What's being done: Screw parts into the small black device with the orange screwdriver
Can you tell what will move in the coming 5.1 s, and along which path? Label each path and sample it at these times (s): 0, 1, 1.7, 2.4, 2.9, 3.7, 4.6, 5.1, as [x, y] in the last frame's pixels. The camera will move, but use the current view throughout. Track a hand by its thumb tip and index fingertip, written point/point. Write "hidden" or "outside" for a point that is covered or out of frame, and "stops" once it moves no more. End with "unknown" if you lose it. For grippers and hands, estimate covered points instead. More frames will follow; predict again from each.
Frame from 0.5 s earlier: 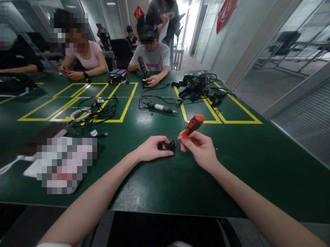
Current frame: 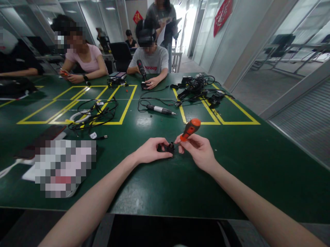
orange and black screwdriver: [188, 132] [187, 132] [187, 127] [187, 126] [186, 128] [187, 126] [188, 127] [189, 129]
right hand: [180, 140]/[178, 146] [178, 142]/[177, 145] [180, 138]/[177, 142] [180, 138]/[177, 142] [178, 141]/[176, 143] [178, 140]/[179, 137] [179, 138]/[181, 138] [180, 139]/[180, 141]

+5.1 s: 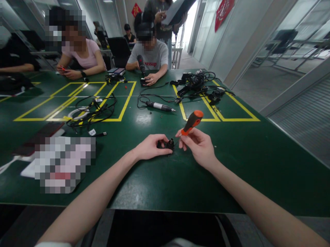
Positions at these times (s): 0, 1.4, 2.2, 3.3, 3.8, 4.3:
right hand: [180, 135]/[180, 137] [182, 135]/[182, 136] [182, 135]/[183, 137] [182, 135]/[184, 134] [183, 134]/[182, 131] [183, 135]/[181, 134]

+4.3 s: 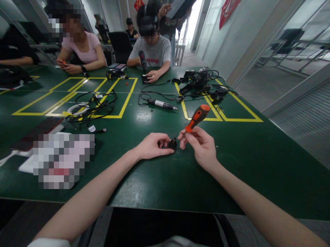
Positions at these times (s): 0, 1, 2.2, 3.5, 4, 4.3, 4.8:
right hand: [185, 133]/[183, 133] [184, 133]/[183, 135] [185, 132]/[182, 137] [179, 134]/[184, 126] [180, 131]/[180, 132] [180, 129]/[188, 95] [203, 105]/[191, 114]

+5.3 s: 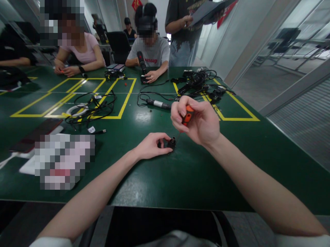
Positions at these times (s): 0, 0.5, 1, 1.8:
right hand: [186, 102]/[188, 113] [194, 103]/[191, 118] [193, 99]/[187, 117] [193, 100]/[189, 118]

